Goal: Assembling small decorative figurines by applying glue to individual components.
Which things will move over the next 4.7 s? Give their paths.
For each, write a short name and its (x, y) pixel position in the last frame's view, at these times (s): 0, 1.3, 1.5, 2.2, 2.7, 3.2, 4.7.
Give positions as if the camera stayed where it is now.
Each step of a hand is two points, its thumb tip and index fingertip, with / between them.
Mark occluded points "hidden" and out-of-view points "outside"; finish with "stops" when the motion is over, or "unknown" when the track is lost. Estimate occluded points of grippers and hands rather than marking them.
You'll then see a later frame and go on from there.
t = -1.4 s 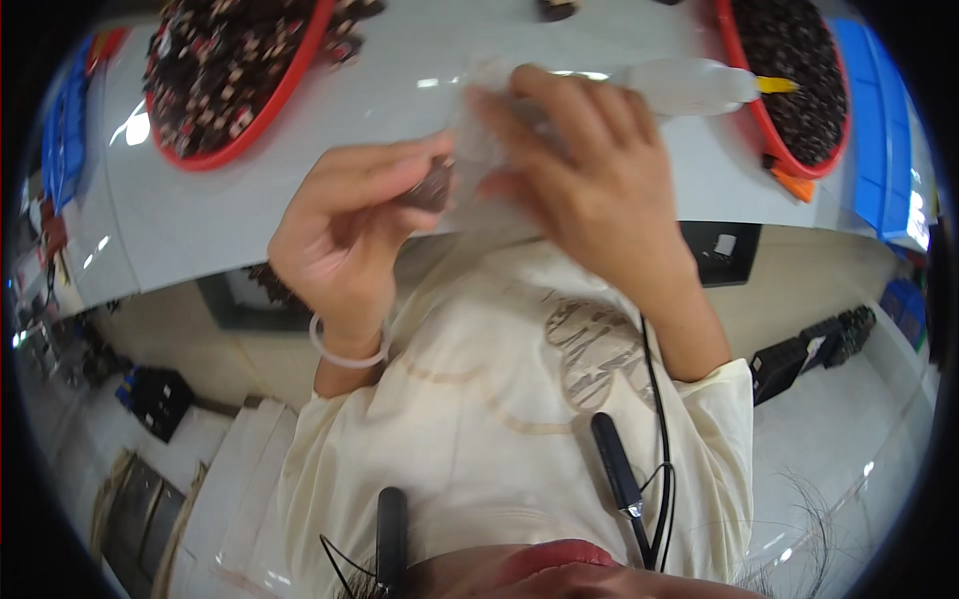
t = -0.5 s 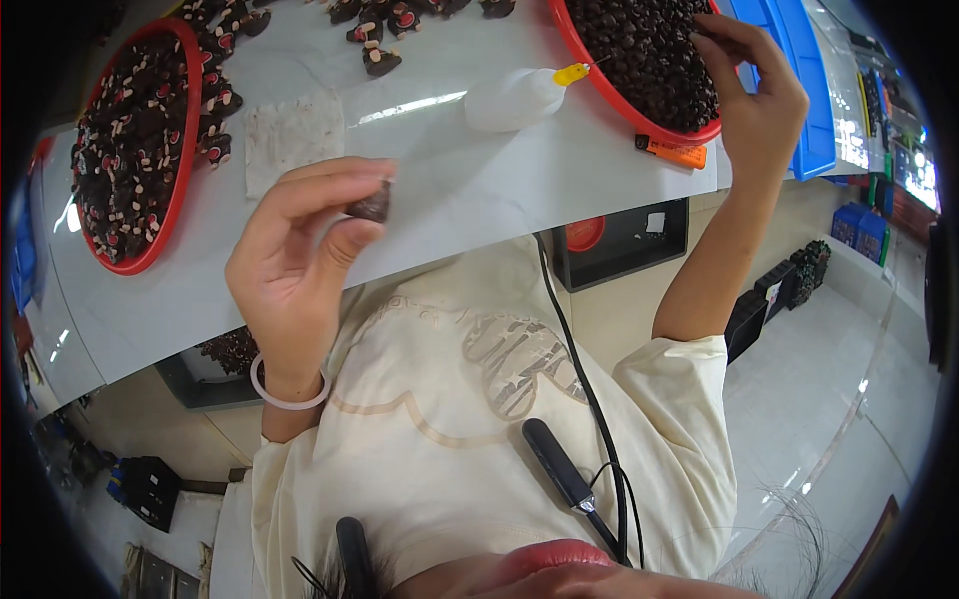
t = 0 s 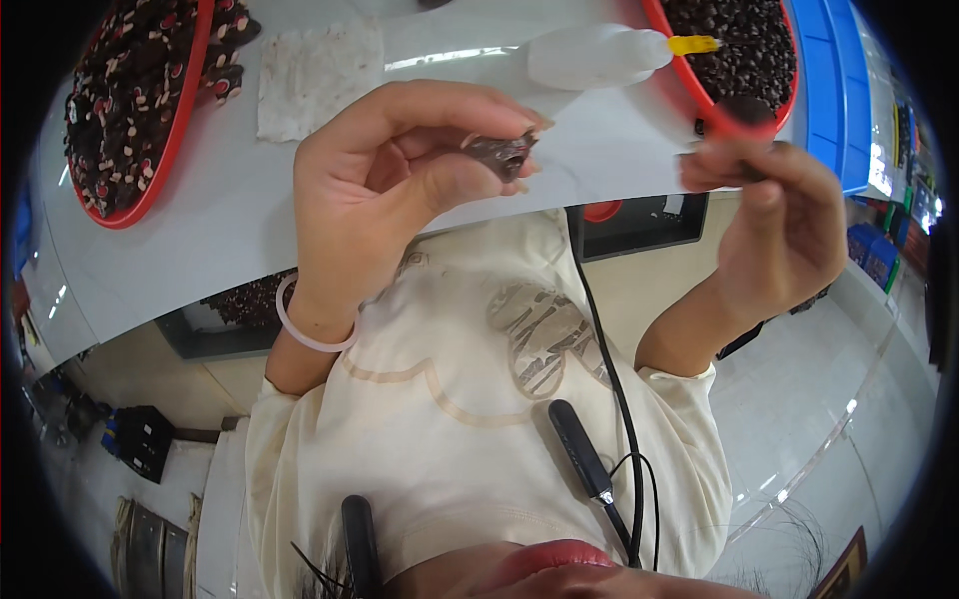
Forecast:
white glue bottle with yellow nozzle: (596, 57) (596, 57) (596, 57) (596, 57) (676, 100) (739, 151) (599, 35)
small dark brown figurine: hidden hidden hidden (407, 101) (430, 137) (449, 129) (455, 141)
right hand: (756, 173)/(750, 140) (546, 241)/(581, 200) (545, 227)/(579, 204) (654, 91)/(691, 59) (699, 112)/(677, 37) (754, 224)/(777, 84) (740, 14)/outside

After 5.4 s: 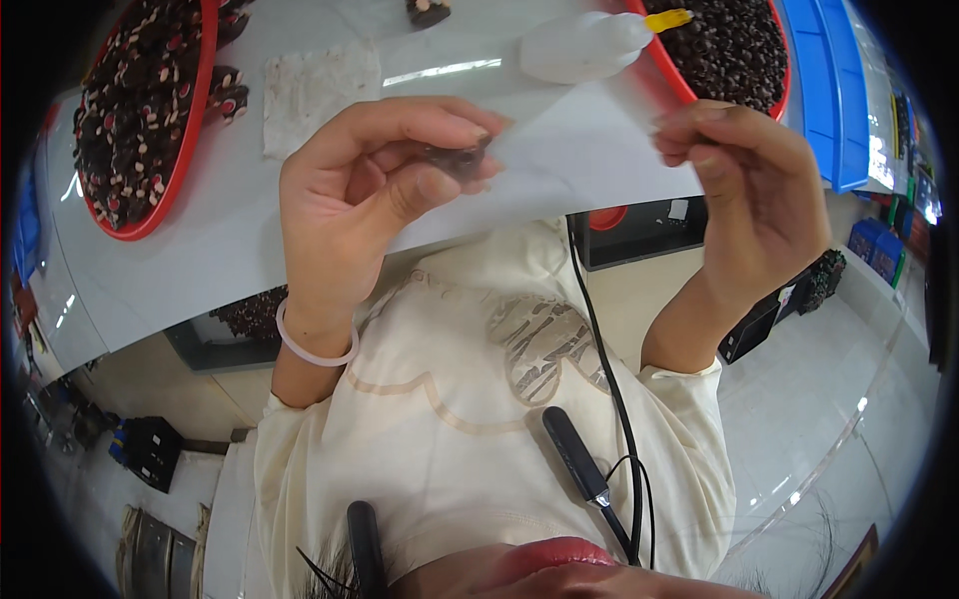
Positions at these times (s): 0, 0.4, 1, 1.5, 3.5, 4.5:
white glue bottle with yellow nozzle: (584, 48) (584, 48) (584, 48) (584, 48) (712, 177) (572, 72)
small dark brown figurine: (457, 159) (471, 170) (180, 130) hidden hidden hidden
left hand: (450, 178)/(449, 121) (462, 193)/(463, 141) (186, 130)/(160, 94) (397, 43)/(427, 3) (491, 188)/(488, 118) (489, 193)/(492, 135)
right hand: (703, 134)/(711, 103) (484, 190)/(507, 168) (504, 254)/(562, 194) (538, 218)/(573, 194) (734, 232)/(760, 112) (751, 52)/(757, 31)

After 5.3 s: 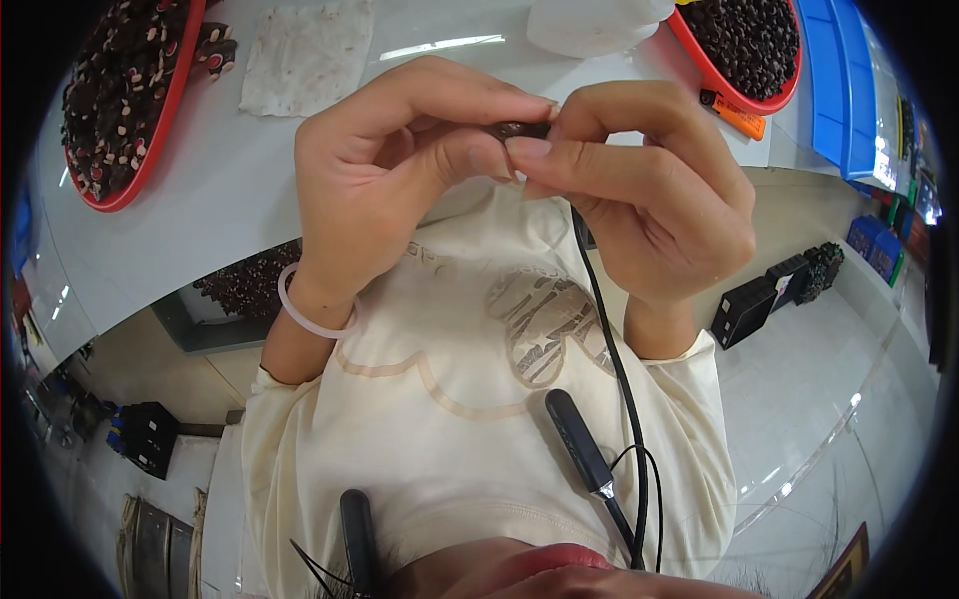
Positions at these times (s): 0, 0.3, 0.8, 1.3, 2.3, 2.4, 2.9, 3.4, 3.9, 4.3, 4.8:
white glue bottle with yellow nozzle: (592, 21) (592, 21) (592, 21) (592, 21) (669, 54) (728, 91) (748, 123) (791, 138) (587, 2) (576, 0) (576, 0)
small dark brown figurine: (518, 133) (532, 173) hidden hidden hidden hidden hidden hidden hidden hidden hidden
small dark brown figurine: hidden hidden hidden hidden (503, 115) (499, 108) (505, 95) (516, 93) (518, 102) (531, 104) (539, 117)
left hand: (513, 169)/(517, 101) (519, 178)/(523, 138) (129, 60)/(123, 20) outside (525, 144)/(533, 96) (512, 139)/(514, 78) (502, 118)/(507, 54) (515, 113)/(518, 58) (519, 120)/(498, 73) (523, 126)/(523, 72) (537, 141)/(536, 76)
right hand: (529, 162)/(555, 135) (553, 150)/(586, 130) (547, 192)/(601, 150) (587, 160)/(616, 153) (656, 73)/(669, 20) (723, 126)/(738, 51) (762, 167)/(775, 60) (792, 195)/(812, 86) (623, 31)/outside (738, 7)/outside (680, 120)/(699, 100)

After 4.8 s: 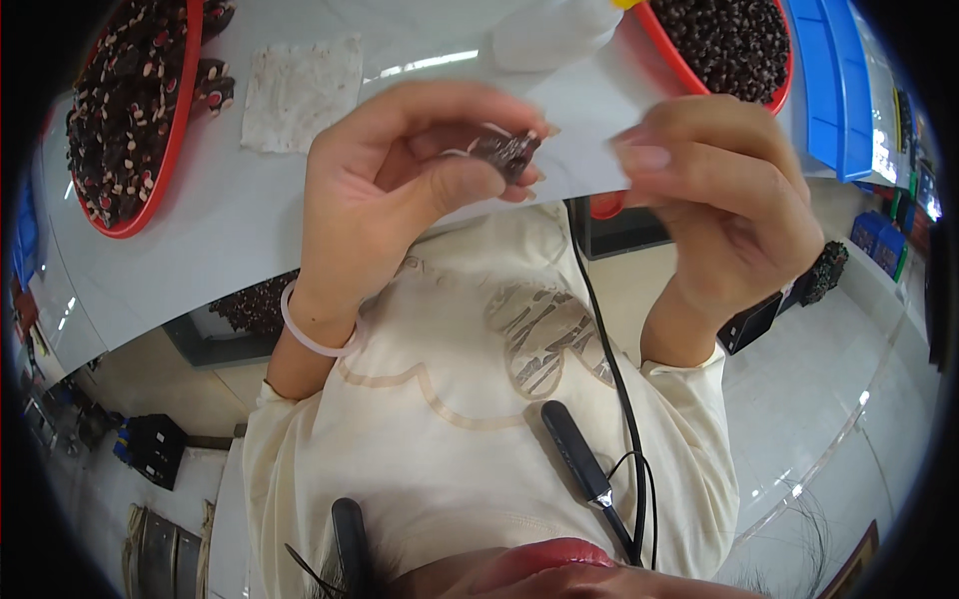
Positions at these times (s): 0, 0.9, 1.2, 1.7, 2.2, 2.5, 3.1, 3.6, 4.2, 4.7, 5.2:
small dark brown figurine: (505, 153) (523, 188) (528, 201) (491, 194) hidden hidden hidden hidden hidden hidden hidden
left hand: (501, 179)/(503, 110) (468, 171)/(515, 155) (476, 180)/(512, 168) (476, 211)/(474, 149) (98, 86)/(94, 66) unknown
right hand: (644, 143)/(658, 124) (529, 197)/(558, 177) (561, 181)/(578, 159) (515, 226)/(572, 173) (506, 177)/(548, 157) (495, 155)/(540, 149) (495, 148)/(549, 153) (492, 146)/(544, 153) (492, 143)/(542, 152) stops

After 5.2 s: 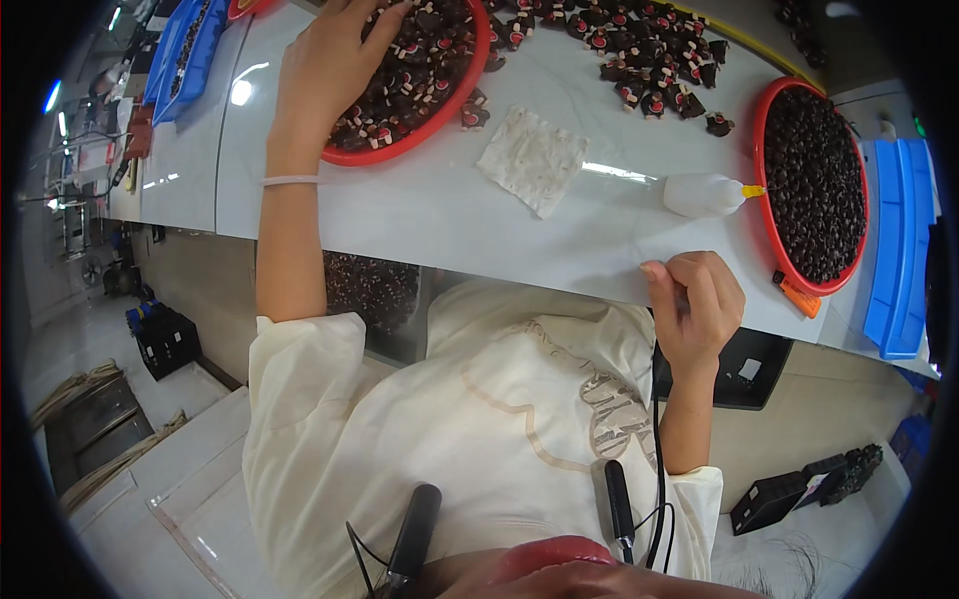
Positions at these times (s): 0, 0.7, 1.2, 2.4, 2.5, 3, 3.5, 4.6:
left hand: (403, 15)/(383, 1) outside outside outside (387, 6)/outside (374, 15)/(366, 11) (359, 31)/(368, 13) (423, 64)/(416, 14)

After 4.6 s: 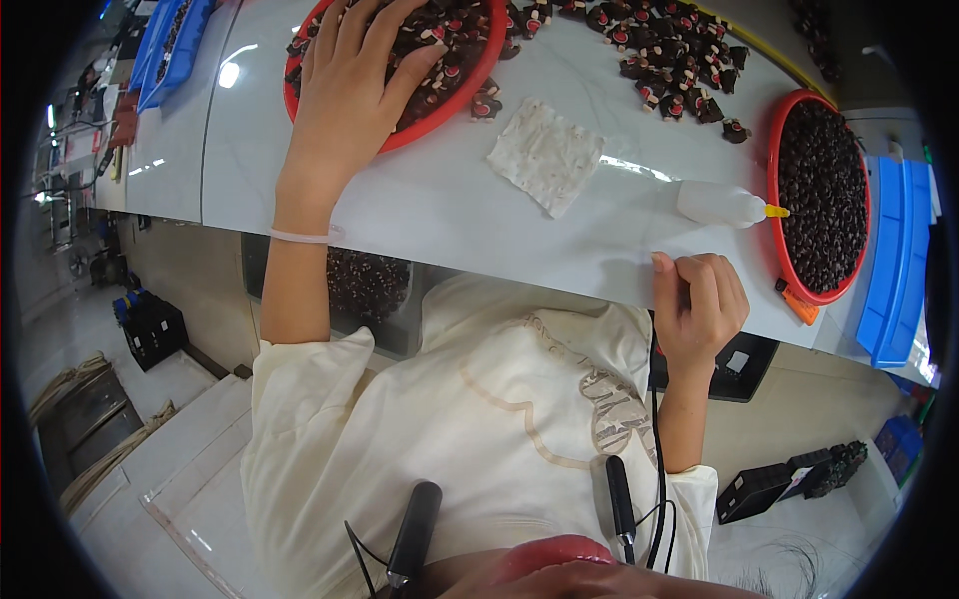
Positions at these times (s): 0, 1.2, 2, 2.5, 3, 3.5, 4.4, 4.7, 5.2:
left hand: (436, 49)/outside outside outside (411, 18)/outside (409, 22)/outside (645, 41)/outside (627, 42)/(627, 16) (640, 17)/outside (522, 97)/(518, 76)

